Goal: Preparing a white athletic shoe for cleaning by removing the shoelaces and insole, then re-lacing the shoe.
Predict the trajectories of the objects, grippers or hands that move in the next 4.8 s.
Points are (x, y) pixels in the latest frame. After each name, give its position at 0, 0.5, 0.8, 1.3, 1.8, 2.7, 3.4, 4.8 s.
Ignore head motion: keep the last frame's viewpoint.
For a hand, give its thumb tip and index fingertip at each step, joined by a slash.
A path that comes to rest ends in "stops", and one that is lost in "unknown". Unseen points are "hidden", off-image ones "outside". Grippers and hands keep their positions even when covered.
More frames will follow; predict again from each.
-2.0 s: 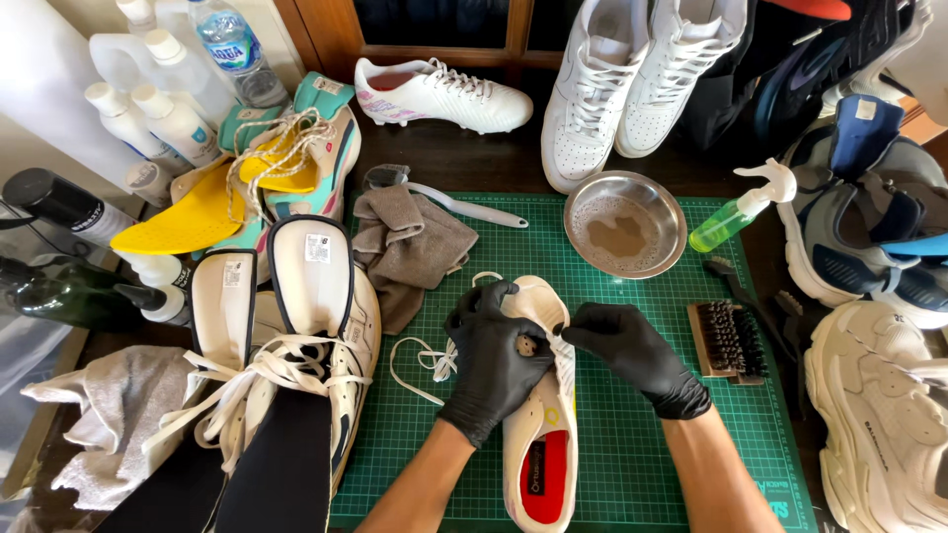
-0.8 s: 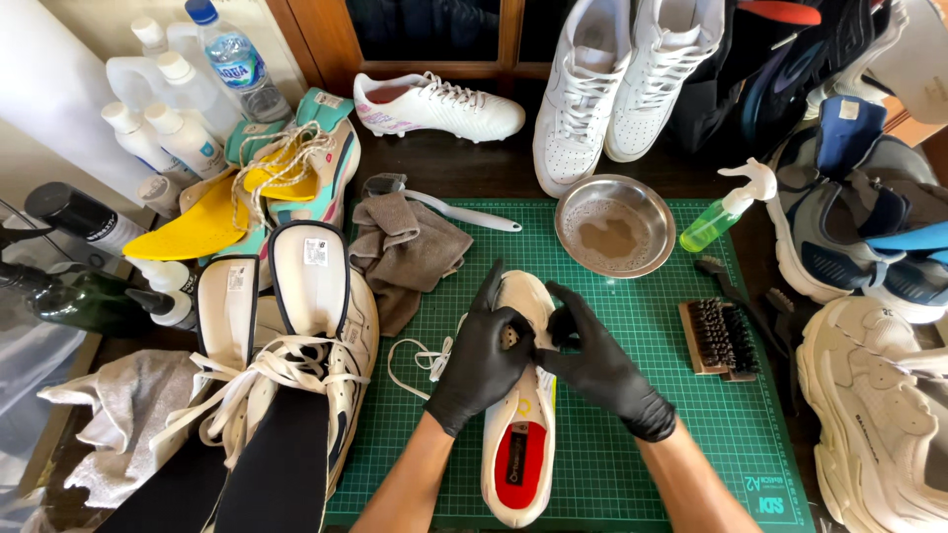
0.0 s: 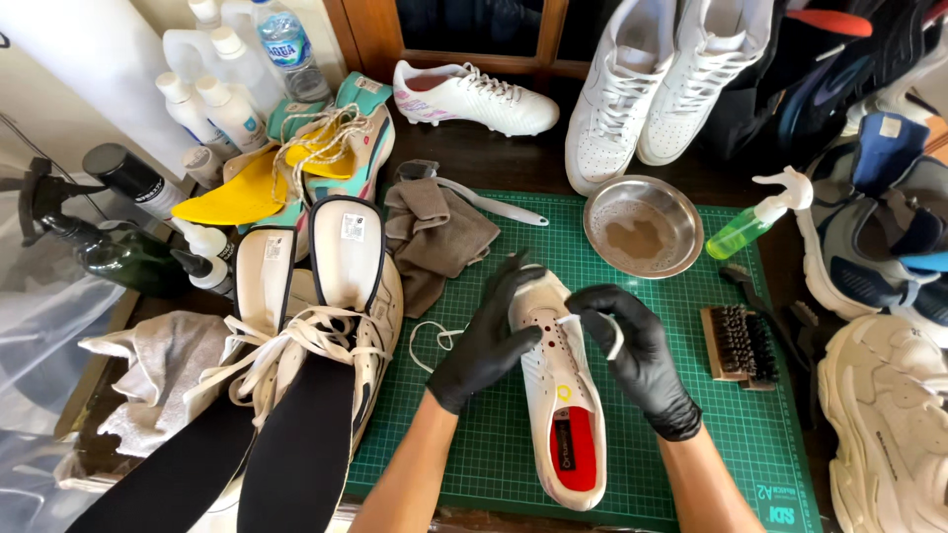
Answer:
white shoelace: (570, 320) (564, 343) (515, 321) (569, 324) (591, 317) (535, 309) (568, 276) (560, 270)
white leather sneaker: (619, 92) (619, 92) (619, 92) (619, 92) (619, 92) (619, 92) (617, 94) (628, 47)
left hand: (545, 329)/(540, 284) (551, 326)/(515, 270) (551, 307)/(541, 294) (548, 315)/(563, 298) (548, 303)/(539, 320) (529, 306)/(527, 329) (520, 290)/(521, 315) (539, 307)/(531, 325)
right hand: (584, 316)/(570, 315) (639, 385)/(646, 395) (543, 334)/(541, 282) (569, 321)/(571, 308) (608, 314)/(603, 307) (543, 319)/(545, 311) (603, 71)/(627, 39) (526, 309)/(523, 306)

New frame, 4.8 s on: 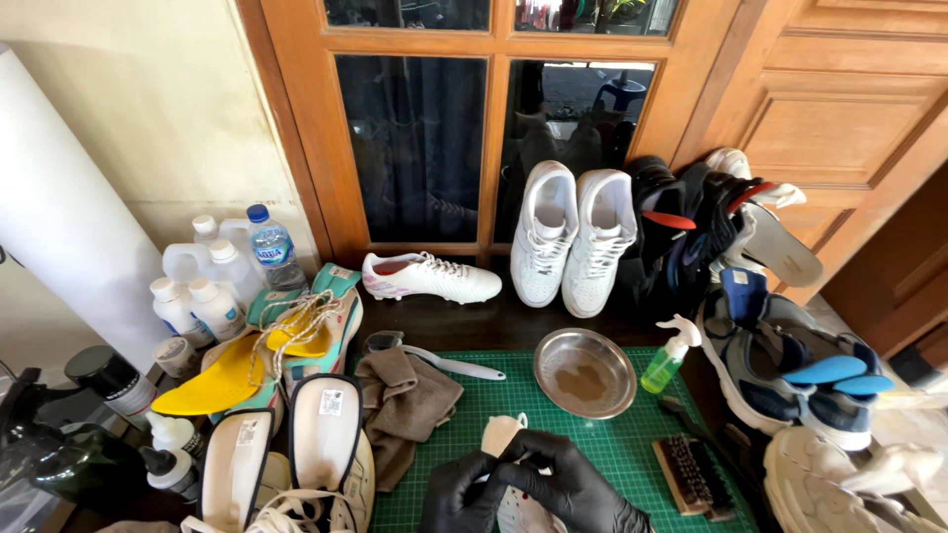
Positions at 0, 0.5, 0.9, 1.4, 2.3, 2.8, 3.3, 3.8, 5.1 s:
white soccer shoe with red insole: (521, 511) (521, 511) (521, 511) (521, 511) (521, 511) (521, 511) outside outside outside
white shoelace: (520, 425) (530, 458) (511, 459) (518, 449) (508, 451) (507, 458) (507, 457) (498, 452) (491, 442)
left hand: (508, 462)/(502, 482) (478, 470)/(483, 479) (487, 481)/(492, 457) (482, 498)/(483, 480) (494, 466)/(487, 462) (493, 471)/(482, 476) (492, 475)/(485, 487) (486, 473)/(479, 488) (486, 475)/(476, 488)
right hand: (496, 466)/(493, 463) (524, 467)/(525, 420) (533, 448)/(531, 462) (539, 414)/(547, 450) (514, 469)/(514, 460) (514, 480)/(512, 475) (510, 483)/(513, 475) (510, 498)/(514, 487) (512, 493)/(509, 480)

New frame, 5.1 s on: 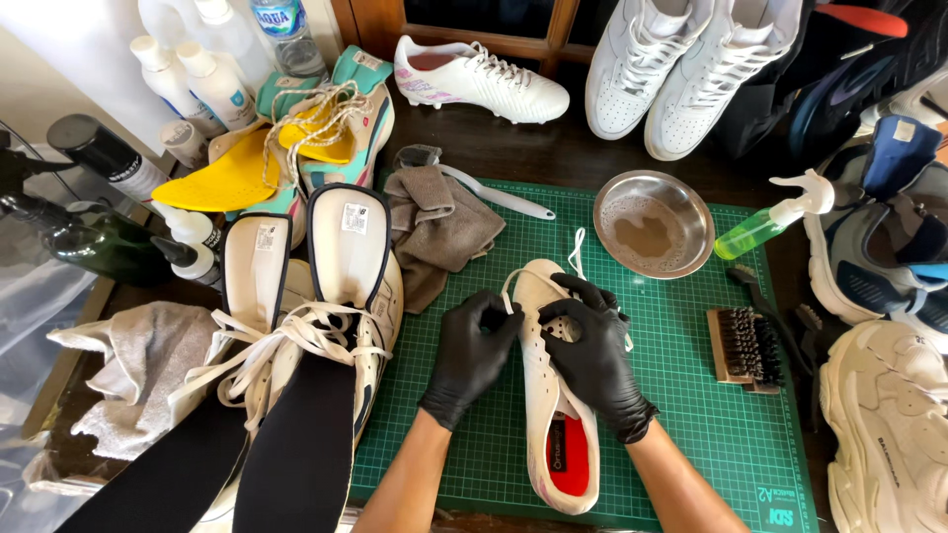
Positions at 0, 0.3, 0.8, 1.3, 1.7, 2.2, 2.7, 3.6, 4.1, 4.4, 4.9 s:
white shoelace: (533, 281) (528, 282) (529, 281) (537, 279) (537, 286) (586, 325) (603, 335) (596, 318) (576, 317) (570, 311) (566, 309)
left hand: (522, 313)/(510, 324) (524, 313)/(515, 327) (528, 308)/(516, 314) (534, 309)/(525, 320) (550, 328)/(534, 300) (545, 340)/(530, 305) (567, 356)/(586, 347) (595, 333)/(600, 319) (563, 305)/(567, 294) (563, 319)/(570, 315) (568, 320)/(574, 316)
right hand: (545, 333)/(544, 320) (545, 333)/(543, 319) (543, 328)/(541, 314) (544, 330)/(543, 320) (542, 327)/(545, 320) (635, 352)/(637, 347) (617, 361)/(612, 351) (597, 337)/(599, 326) (573, 306)/(574, 296) (573, 325)/(594, 314) (568, 312)/(566, 304)

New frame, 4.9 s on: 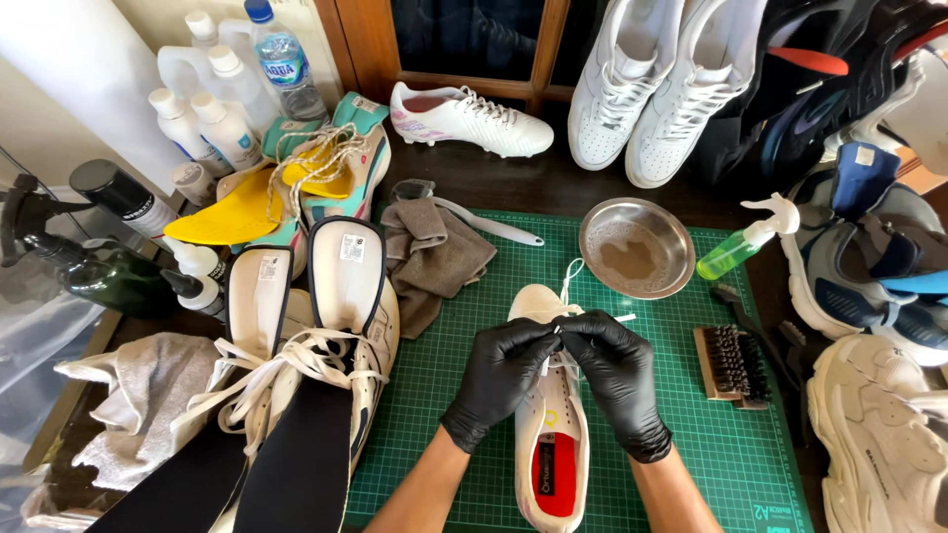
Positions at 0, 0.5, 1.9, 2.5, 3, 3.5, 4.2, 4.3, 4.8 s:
white soccer shoe with red insole: (550, 410) (550, 410) (555, 426) (528, 362) (541, 367) (545, 374) (548, 382) (556, 382) (557, 436)
white shoelace: (557, 329) (561, 331) (559, 367) (549, 329) (552, 313) (557, 316) (600, 424) (611, 405) (666, 459)
left hand: (559, 339)/(564, 335) (559, 341)/(568, 347) (521, 300)/(533, 289) (521, 295)/(521, 262) (519, 238)/(534, 224) (536, 236)/(542, 225) (523, 249)/(544, 245) (525, 258)/(539, 246) (548, 295)/(571, 303)
right hand: (559, 331)/(557, 324) (562, 335)/(560, 326) (585, 411)/(570, 411) (576, 438)/(591, 479) (549, 369)/(578, 334) (557, 341)/(564, 337) (645, 493)/(646, 490) (657, 466)/(643, 430) (891, 412)/(864, 434)

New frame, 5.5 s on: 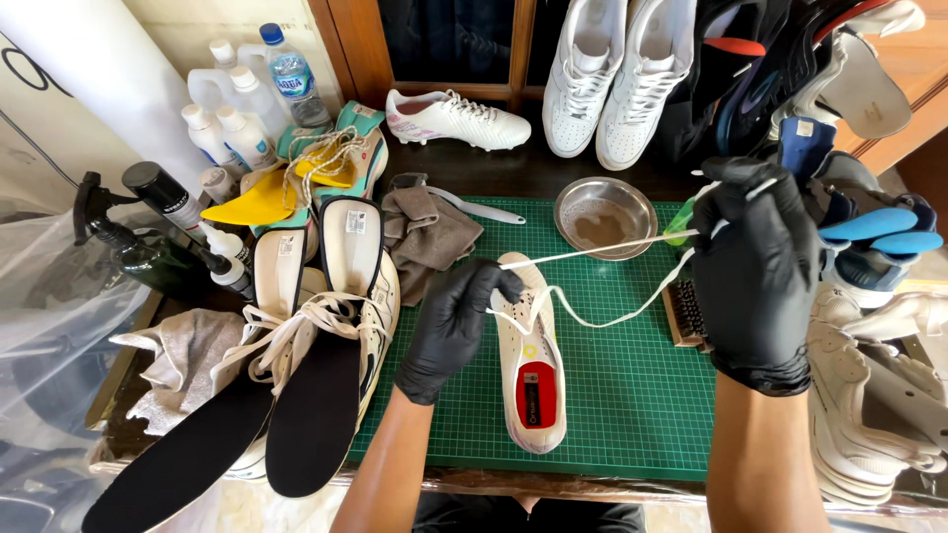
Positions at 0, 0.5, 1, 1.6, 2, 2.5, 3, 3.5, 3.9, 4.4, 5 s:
white shoelace: (570, 303) (565, 310) (561, 315) (554, 279) (474, 358) (524, 315) (530, 312) (516, 316) stops
left hand: (494, 276)/(514, 292) (648, 376)/(655, 371) (551, 335)/(524, 306) (587, 345)/(595, 331) (589, 333)/(585, 338) (505, 317)/(495, 308) (477, 297)/(478, 315) (493, 346)/(490, 361) stops
right hand: (732, 191)/(709, 185) (474, 252)/(459, 199) (562, 304)/(553, 274) (561, 260)/(546, 229) (526, 333)/(515, 292) (551, 309)/(545, 290) (611, 297)/(604, 267) (555, 330)/(558, 320) (559, 332)/(558, 322) stops

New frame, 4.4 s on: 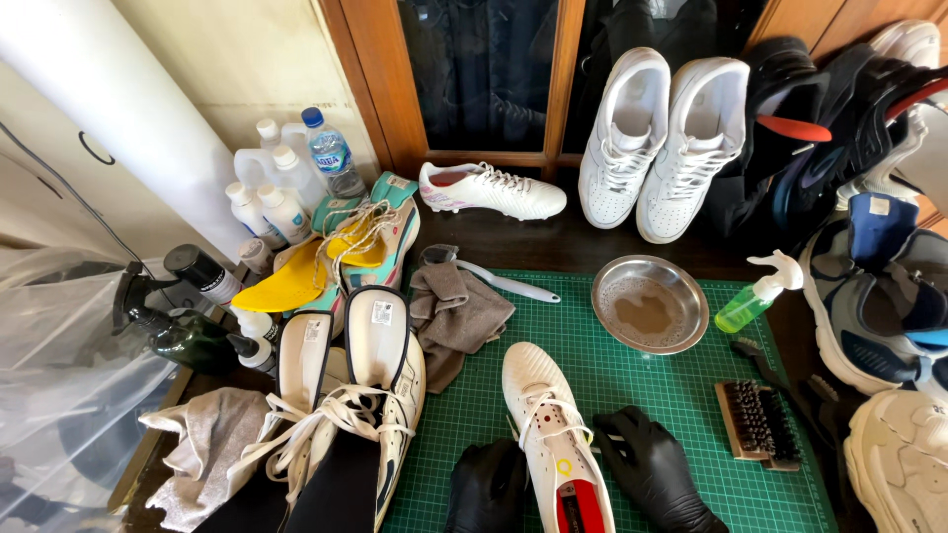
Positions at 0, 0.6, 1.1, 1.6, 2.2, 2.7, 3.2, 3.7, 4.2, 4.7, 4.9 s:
white soccer shoe with pink heel pattern: (492, 191) (492, 191) (492, 191) (492, 191) (492, 191) (492, 191) (502, 189) (500, 207) stops
left hand: (522, 455)/(521, 464) (523, 456)/(523, 464) (521, 457)/(521, 469) (521, 457)/(522, 466) (520, 458)/(522, 464) (489, 427)/(491, 400) (472, 195)/(458, 164) (485, 232)/(479, 235) stops

